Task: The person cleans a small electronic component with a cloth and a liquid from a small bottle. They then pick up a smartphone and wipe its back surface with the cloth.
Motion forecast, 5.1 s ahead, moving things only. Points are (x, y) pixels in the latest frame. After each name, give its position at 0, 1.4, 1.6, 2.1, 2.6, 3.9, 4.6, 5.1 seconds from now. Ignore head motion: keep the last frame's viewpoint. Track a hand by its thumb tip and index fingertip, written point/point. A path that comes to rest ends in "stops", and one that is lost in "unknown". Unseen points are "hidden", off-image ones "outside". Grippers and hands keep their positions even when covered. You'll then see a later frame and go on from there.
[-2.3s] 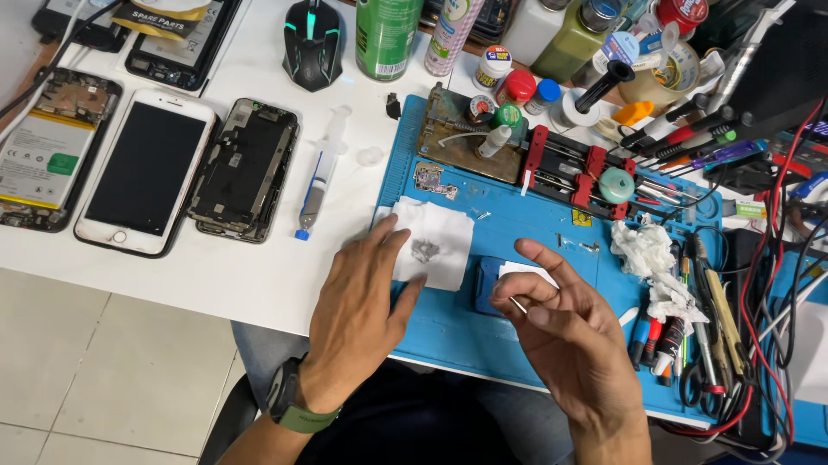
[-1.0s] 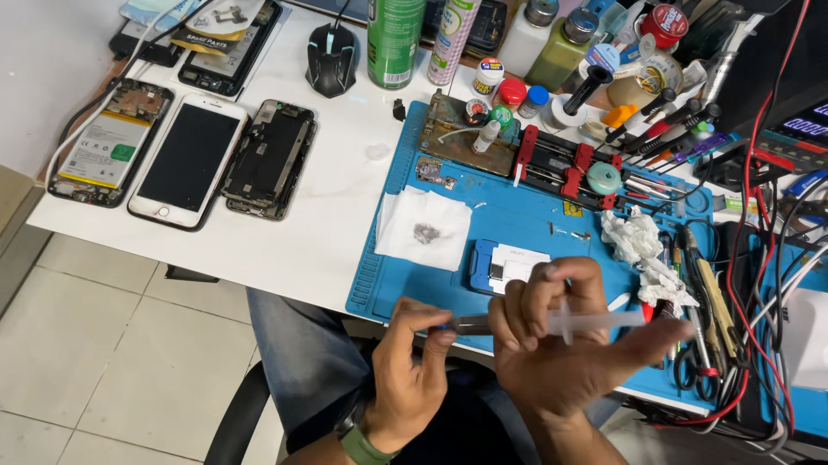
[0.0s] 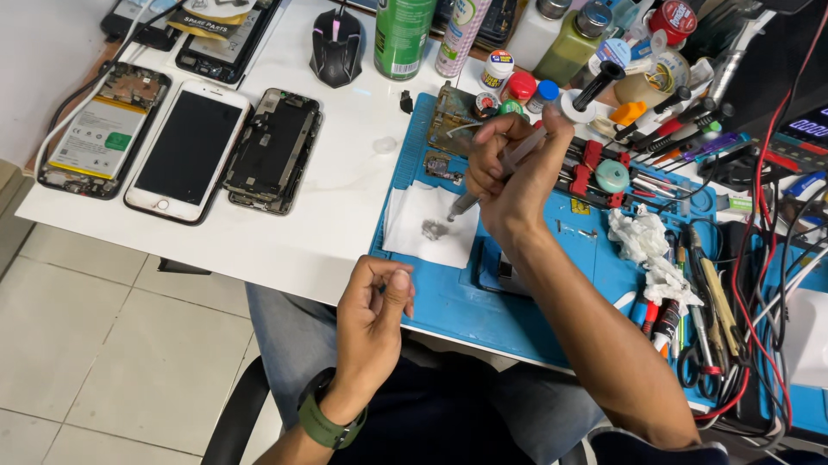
solder paste syringe: (502, 165) (567, 281) (566, 279) (555, 253) (507, 227) (323, 175) stops
small blue syringe cap: hidden (440, 283) (445, 289) (449, 287) (419, 271) (305, 232) stops
left hand: (401, 275)/(412, 278) (429, 286)/(443, 274) (438, 295)/(449, 283) (468, 290)/(443, 280) (423, 268)/(424, 267) (440, 261)/(440, 248) stops
right hand: (543, 106)/(484, 143) (680, 215)/(599, 246) (668, 223)/(589, 258) (605, 220)/(580, 215) (549, 176)/(520, 171) (475, 213)/(466, 187) (474, 215)/(464, 202) (464, 236)/(439, 221)

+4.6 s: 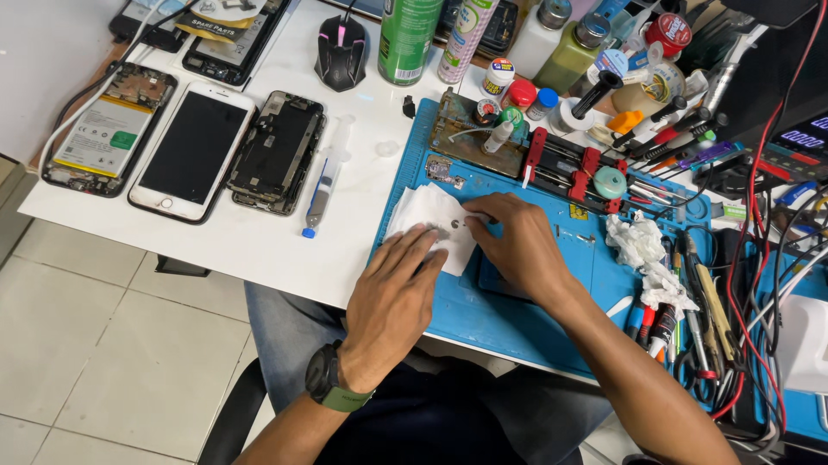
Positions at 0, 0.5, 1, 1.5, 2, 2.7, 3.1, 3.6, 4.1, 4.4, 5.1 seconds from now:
stained white tissue: (431, 226) (420, 219) (430, 225) (424, 223) (420, 223) (437, 230) (433, 237) (433, 242) (438, 240) (427, 243) (431, 241)
left hand: (436, 267)/(445, 252) (437, 265)/(444, 251) (442, 265)/(444, 250) (442, 267)/(444, 250) (442, 267)/(446, 251) (409, 230)/(412, 193) (431, 262)/(428, 235) (432, 252)/(429, 231) stops
right hand: (475, 219)/(466, 206) (466, 239)/(441, 225) (478, 219)/(462, 184) (472, 238)/(449, 215) (465, 244)/(448, 228) (482, 227)/(467, 189) (466, 221)/(455, 177) (457, 241)/(439, 219) (468, 220)/(456, 189) (448, 248)/(432, 233) (454, 241)/(439, 221)

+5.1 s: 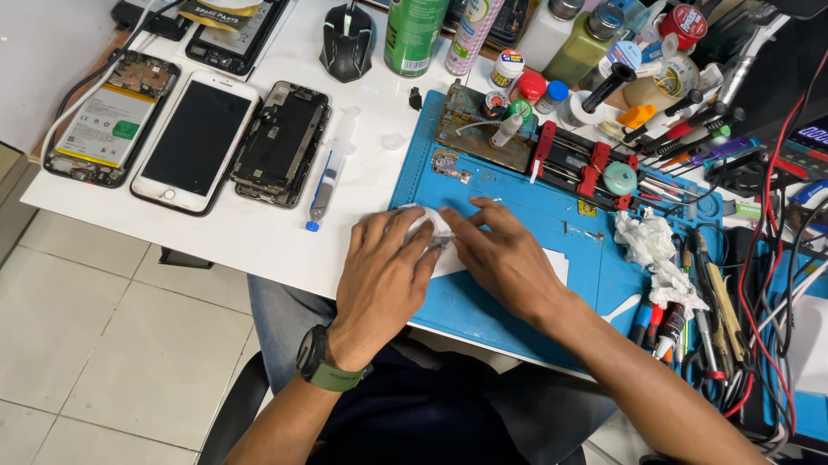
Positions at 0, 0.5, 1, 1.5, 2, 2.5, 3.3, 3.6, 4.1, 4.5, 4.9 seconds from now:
blue reballing jig with metal stencil: (543, 267) (543, 267) (543, 267) (543, 267) (543, 267) (543, 267) (543, 267) (543, 267) (543, 267) (614, 264) (566, 272)
left hand: (438, 250)/(432, 226) (431, 253)/(425, 225) (410, 239)/(421, 208) (410, 235)/(424, 208) (418, 222)/(429, 196) (441, 255)/(429, 231) (434, 257)/(428, 233) (418, 251)/(424, 244) (507, 296)/(527, 222) (512, 311)/(539, 221) (510, 322)/(517, 278)
right hand: (459, 236)/(444, 216) (483, 215)/(469, 181) (473, 238)/(451, 221) (476, 238)/(456, 226) (536, 237)/(538, 186) (473, 236)/(450, 216) (559, 245)/(552, 178) (612, 258)/(590, 193) (614, 292)/(634, 234) (599, 309)/(628, 256) (546, 332)/(579, 275)

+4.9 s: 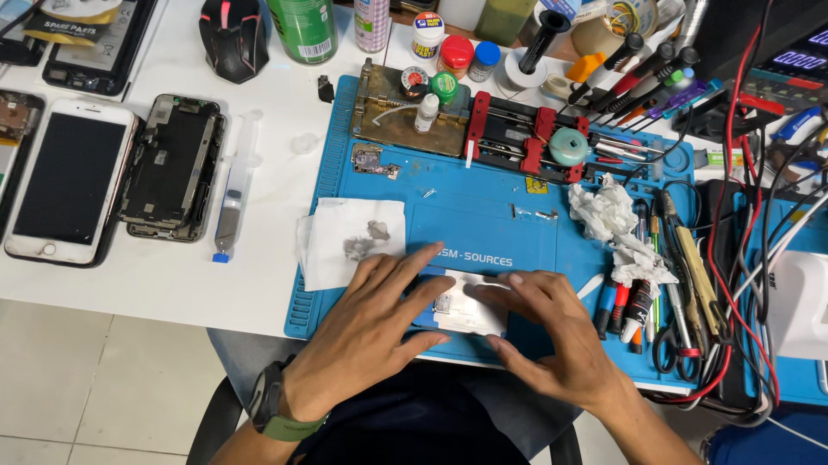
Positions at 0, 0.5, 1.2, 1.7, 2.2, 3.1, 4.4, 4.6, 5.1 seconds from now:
blue reballing jig with metal stencil: (462, 304) (457, 296) (459, 287) (455, 294) (462, 298) (516, 328) (515, 354) (518, 357) (502, 351)
left hand: (448, 336)/(450, 286) (447, 336)/(452, 277) (457, 350)/(446, 269) (356, 260)/(349, 228) (447, 351)/(435, 249) (498, 317)/(489, 266) (500, 336)/(494, 290) (499, 337)/(496, 296) (486, 330)/(481, 290)
right hand: (491, 340)/(513, 277) (485, 340)/(504, 277) (501, 333)/(515, 284) (502, 317)/(521, 271) (479, 362)/(524, 251) (743, 349)/(707, 255) (547, 414)/(537, 357) (558, 430)/(532, 357) (572, 444)/(551, 368)

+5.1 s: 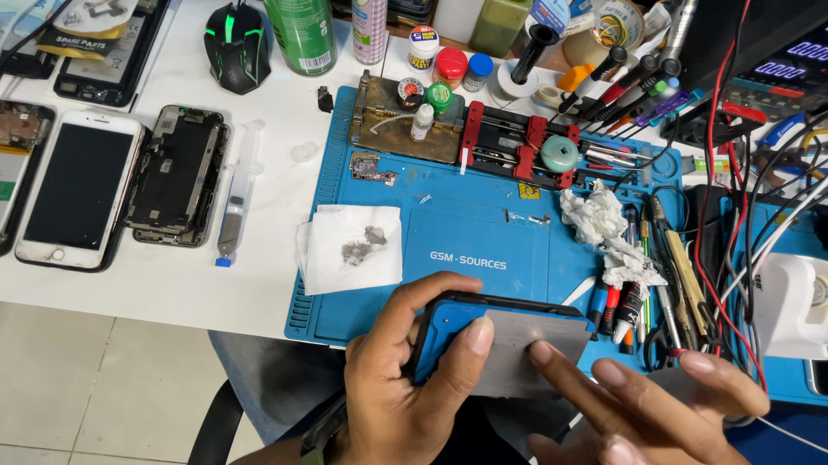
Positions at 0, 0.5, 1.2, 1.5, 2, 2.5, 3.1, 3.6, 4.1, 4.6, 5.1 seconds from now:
blue reballing jig with metal stencil: (498, 346) (491, 343) (494, 344) (485, 346) (480, 348) (479, 353) (467, 355) (457, 365) (426, 373) (430, 385) (435, 395)
left hand: (482, 326)/(478, 289) (472, 323)/(468, 286) (474, 323)/(470, 286) (466, 325)/(459, 290) (462, 327)/(458, 289) (452, 334)/(454, 293) (435, 335)/(436, 297) (426, 344)/(428, 305) (392, 354)/(397, 311) (401, 365)/(405, 320) (407, 376)/(415, 327)
right hand: (566, 436)/(546, 364) (518, 428)/(513, 356) (562, 453)/(532, 377) (529, 414)/(530, 388) (523, 421)/(563, 415) (532, 442)/(550, 422) (519, 416)/(550, 426) (500, 402)/(499, 436) (490, 451)/(490, 432) (494, 441)/(503, 418) (483, 455)/(497, 447)

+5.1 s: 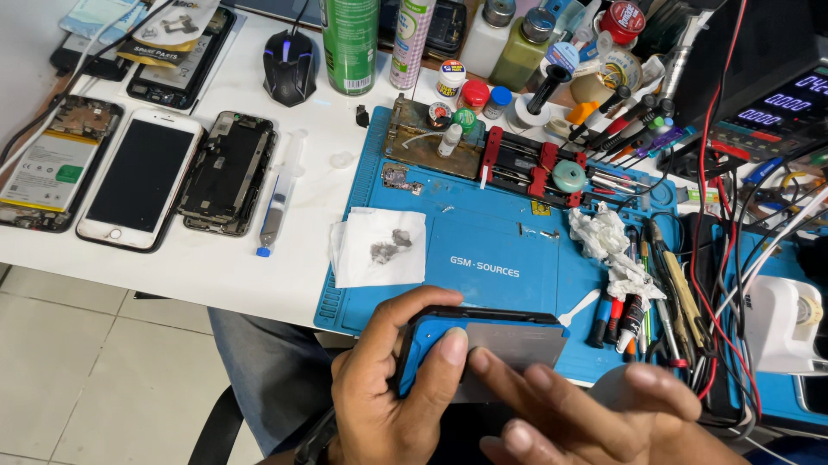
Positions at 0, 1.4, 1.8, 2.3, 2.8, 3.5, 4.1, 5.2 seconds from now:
stained white tissue: (379, 247) (379, 247) (390, 227) (383, 221) (383, 218) (382, 243) stops
blue reballing jig with metal stencil: (479, 355) (362, 287) (307, 277) (325, 277) (331, 275) (407, 302) (465, 354) (460, 356)
left hand: (456, 336)/(458, 301) (320, 274)/(315, 247) (272, 259)/(259, 245) (289, 259)/(282, 243) (297, 258)/(288, 241) (382, 282)/(373, 259) (449, 333)/(437, 301) (447, 335)/(433, 302)
right hand: (509, 427)/(526, 411) (577, 322)/(590, 262) (434, 263)/(412, 228) (426, 266)/(413, 237) (419, 266)/(410, 234) (550, 334)/(586, 262) (509, 409)/(538, 409) (530, 418)/(533, 393)

